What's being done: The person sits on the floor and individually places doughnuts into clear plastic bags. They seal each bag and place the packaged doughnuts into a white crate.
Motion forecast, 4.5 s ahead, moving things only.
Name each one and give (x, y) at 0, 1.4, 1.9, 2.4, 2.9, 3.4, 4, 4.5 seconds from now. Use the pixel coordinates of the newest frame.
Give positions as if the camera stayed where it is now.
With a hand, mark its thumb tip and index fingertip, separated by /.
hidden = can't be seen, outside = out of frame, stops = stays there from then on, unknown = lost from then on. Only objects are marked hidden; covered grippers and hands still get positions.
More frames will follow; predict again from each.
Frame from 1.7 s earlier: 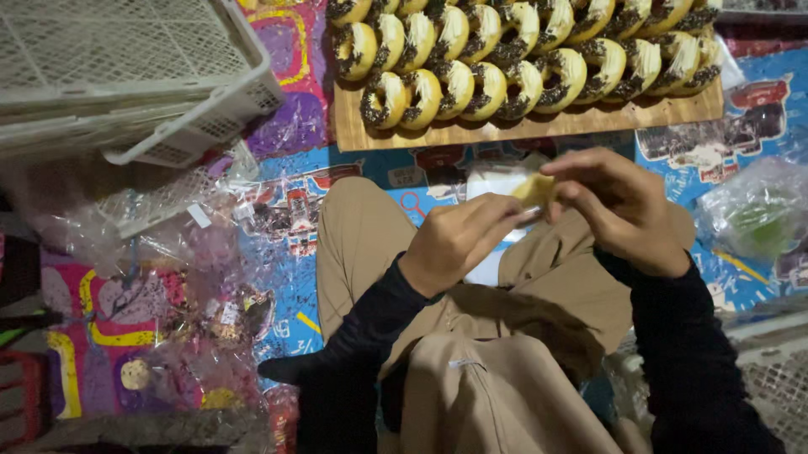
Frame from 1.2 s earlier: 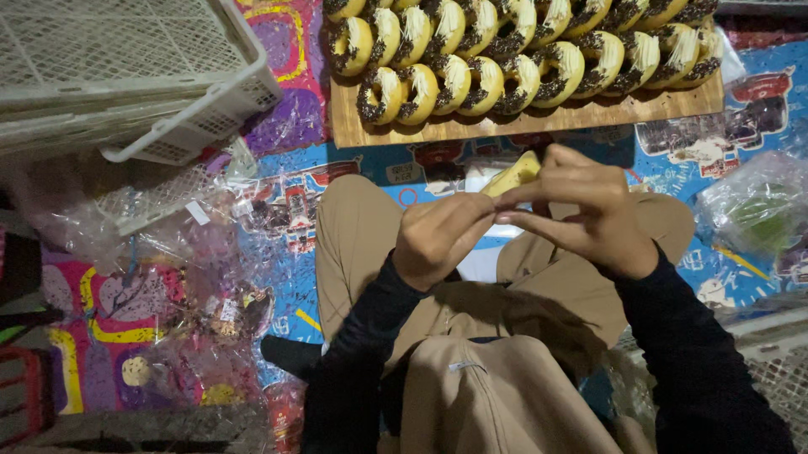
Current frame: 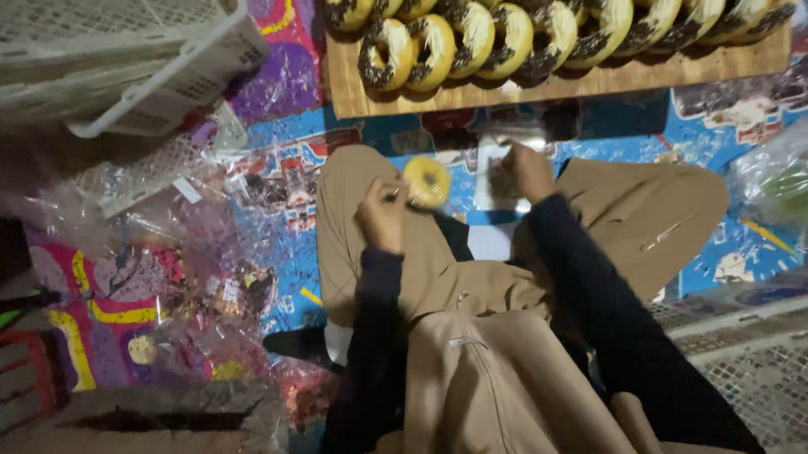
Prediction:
chocolate and cream doughnut: (427, 182) (447, 144) stops
chocolate and cream doughnut: (385, 54) (380, 49) (414, 163) (418, 152) (563, 270) (579, 204) (473, 220) (419, 197)
clear plastic bag with green logo: (424, 184) (447, 144) stops
clear plastic bag with green logo: (505, 174) (332, 162) (415, 155) (415, 145) (561, 262) (565, 204) (473, 210) (419, 198)
left hand: (407, 185)/(398, 190) (290, 163)/(304, 144) (362, 167)/(368, 123) (425, 169)/(426, 116) (544, 220)/(531, 201) (540, 229)/(543, 203) (448, 147)/(442, 153) (404, 202)/(394, 206)
right hand: (500, 162)/(503, 148) (406, 77)/(412, 18) (427, 204)/(459, 162) (485, 199)/(490, 181) (585, 192)/(597, 175) (556, 231)/(563, 213) (522, 208)/(517, 170) (467, 199)/(475, 200)

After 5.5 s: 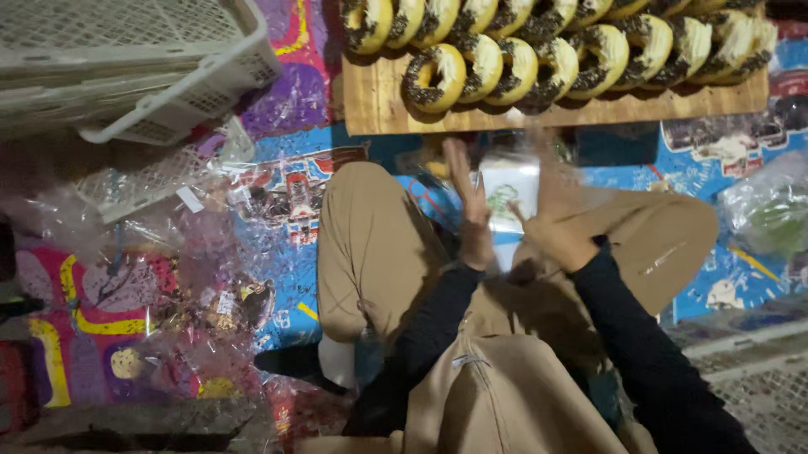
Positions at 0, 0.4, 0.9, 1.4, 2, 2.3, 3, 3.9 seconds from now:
chocolate and cream doughnut: (434, 78) (426, 79) (428, 176) (427, 155) (616, 190) (538, 117) (427, 193) (396, 237)
clear plastic bag with green logo: (545, 177) (357, 173) (423, 171) (422, 153) (592, 186) (512, 128) (420, 194) (391, 238)
white plastic crate: (751, 385) (751, 385) (751, 385) (751, 385) (751, 385) (751, 385) (751, 385) outside
left hand: (482, 211)/(460, 167) (311, 175)/(329, 158) (379, 178)/(408, 143) (422, 169)/(437, 119) (559, 177)/(555, 167) (524, 162)/(525, 150) (405, 192)/(400, 199) (367, 222)/(363, 233)
right hand: (509, 199)/(536, 149) (437, 107)/(451, 43) (432, 211)/(465, 171) (478, 196)/(480, 152) (636, 169)/(624, 153) (541, 186)/(539, 164) (441, 187)/(448, 190) (692, 255)/(717, 233)

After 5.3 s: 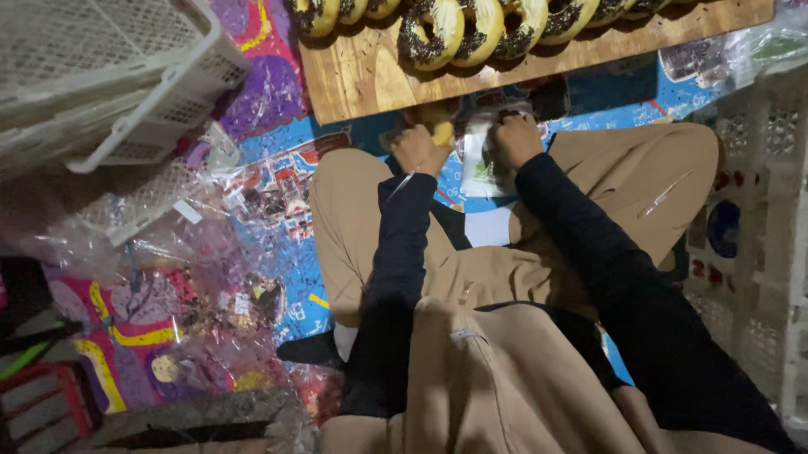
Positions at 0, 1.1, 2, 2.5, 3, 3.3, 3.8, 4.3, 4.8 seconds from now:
chocolate and cream doughnut: (436, 129) (414, 163) (414, 163) (414, 163) (414, 163) (414, 163) (414, 163) (406, 224) (397, 288)
chocolate and cream doughnut: (432, 32) (432, 32) (397, 151) (477, 183) (533, 184) (435, 227) (387, 221) (429, 146) (416, 308)
clear plastic bag with green logo: (436, 129) (414, 163) (414, 163) (414, 163) (414, 163) (414, 163) (414, 163) (406, 224) (397, 288)
clear plastic bag with green logo: (486, 158) (383, 157) (378, 159) (460, 201) (517, 223) (422, 250) (384, 229) (425, 150) (405, 310)
left hand: (459, 138)/(422, 134) (349, 134)/(363, 133) (364, 161)/(373, 113) (413, 174)/(420, 144) (489, 252)/(485, 237) (410, 207)/(403, 203) (367, 241)/(363, 251) (422, 131)/(421, 139) (422, 330)/(368, 269)
right hand: (494, 150)/(499, 135) (435, 166)/(426, 129) (411, 188)/(413, 143) (473, 219)/(478, 197) (518, 248)/(526, 234) (584, 198)/(569, 148) (413, 232)/(420, 238) (429, 146)/(458, 130) (427, 320)/(408, 217)

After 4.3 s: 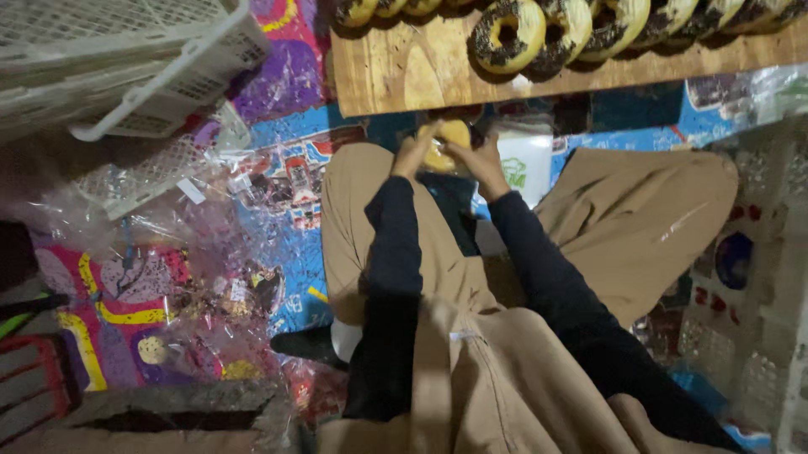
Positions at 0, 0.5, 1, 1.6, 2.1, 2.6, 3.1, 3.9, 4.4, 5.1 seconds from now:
chocolate and cream doughnut: hidden (399, 235) (581, 188) outside outside stops
chocolate and cream doughnut: hidden (407, 256) (566, 218) outside outside stops
chocolate and cream doughnut: (428, 216) (414, 278) (569, 245) (782, 153) hidden hidden hidden hidden hidden hidden
chocolate and cream doughnut: (444, 144) (428, 301) (555, 278) hidden hidden hidden hidden hidden hidden hidden
chocolate and cream doughnut: (506, 34) (506, 34) (506, 34) (506, 34) (506, 34) (506, 34) (506, 34) (510, 54) (479, 184) (507, 178)
clear plastic bag with green logo: hidden (404, 234) (564, 190) outside outside hidden hidden hidden hidden hidden
clear plastic bag with green logo: (428, 216) (414, 278) (569, 245) (782, 153) hidden hidden hidden hidden hidden hidden
clear plastic bag with green logo: (444, 146) (426, 301) (565, 277) hidden hidden hidden hidden hidden hidden hidden
clear plastic bag with green logo: (520, 164) (520, 164) (520, 164) (520, 164) (520, 164) (511, 170) (520, 169) (375, 160) (439, 152) (476, 169)
left hand: (443, 128)/(438, 136) (432, 323)/(391, 257) (552, 327)/(537, 191) (498, 201)/(488, 142) (393, 210)/(363, 194) (501, 234)/(485, 208) (525, 173)/(482, 149) (337, 157)/(353, 147) (395, 160)/(414, 127) (408, 171)/(431, 145)
right hand: (449, 143)/(478, 131) (438, 313)/(431, 209) (550, 283)/(567, 218) outside outside (522, 158)/(524, 150) (527, 167)/(527, 165) (520, 93)/(547, 20) (477, 222)/(522, 174) (495, 218)/(544, 174)

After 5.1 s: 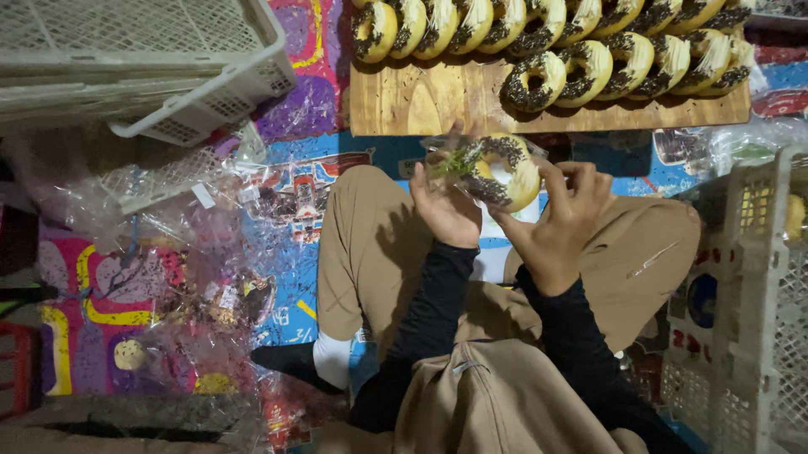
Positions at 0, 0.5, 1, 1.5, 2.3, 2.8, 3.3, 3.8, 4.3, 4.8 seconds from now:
chocolate and cream doughnut: (500, 173) (466, 157) (528, 253) (550, 198) (476, 207) (503, 213) (450, 227) (426, 220) (450, 185) (453, 183)
clear plastic bag with green logo: (473, 165) (455, 154) (527, 247) (545, 202) (474, 212) (502, 218) (450, 222) (426, 222) (450, 185) (453, 183)
clear plastic bag with green logo: (517, 195) (517, 195) (517, 195) (517, 195) (517, 195) (517, 195) (517, 195) (517, 195) (508, 199) (548, 185)
left hand: (413, 163)/(435, 141) (470, 175)/(483, 129) (531, 209)/(526, 186) (543, 226)/(541, 212) (482, 248)/(495, 227) (498, 240)/(501, 225) (430, 161)/(427, 162) (411, 215)/(402, 220) (477, 183)/(470, 164) (516, 171)/(502, 143)
right hand: (488, 209)/(532, 170) (511, 205)/(521, 170) (561, 228)/(552, 209) (576, 211)/(571, 197) (545, 220)/(555, 207) (513, 241)/(515, 228) (499, 215)/(499, 176) (488, 206)/(490, 198) (518, 192)/(514, 194) (529, 232)/(542, 181)

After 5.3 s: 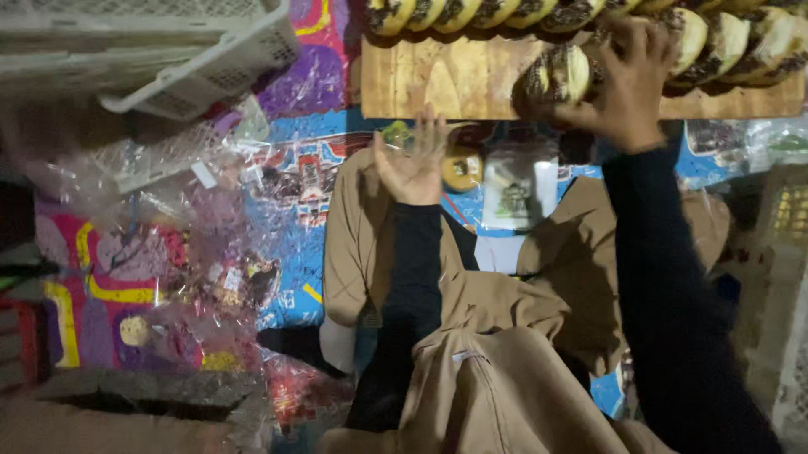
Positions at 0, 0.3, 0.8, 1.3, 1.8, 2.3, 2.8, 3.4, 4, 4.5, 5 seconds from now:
chocolate and cream doughnut: (555, 81) (512, 178) (561, 171) (568, 160) (598, 131) (590, 172) (778, 203) (564, 228) (449, 210) (472, 167) (474, 172)
clear plastic bag with green logo: (407, 139) (454, 145) (496, 163) (533, 143) (766, 128) (704, 193) outside (632, 240) (453, 212) (473, 167) (474, 172)
clear plastic bag with green logo: (518, 192) (518, 192) (518, 192) (518, 192) (518, 192) (518, 192) (518, 192) (518, 192) (518, 192) (505, 195) (620, 184)
left hand: (377, 140)/(402, 123) (417, 143)/(451, 112) (428, 140)/(450, 105) (441, 138)/(461, 109) (490, 126)/(515, 72) (484, 165)/(492, 143) (570, 223)/(578, 212) (487, 192)/(499, 175) (427, 207)/(420, 213) (488, 186)/(482, 153) (592, 223)/(592, 188)
right hand: (547, 116)/(585, 69) (500, 203)/(544, 178) (528, 189)/(577, 166) (538, 189)/(591, 160) (530, 172)/(563, 114) (542, 212)/(543, 200) (621, 233)/(620, 217) (587, 220)/(589, 166) (478, 215)/(484, 220) (524, 173)/(524, 171) (577, 216)/(582, 191)

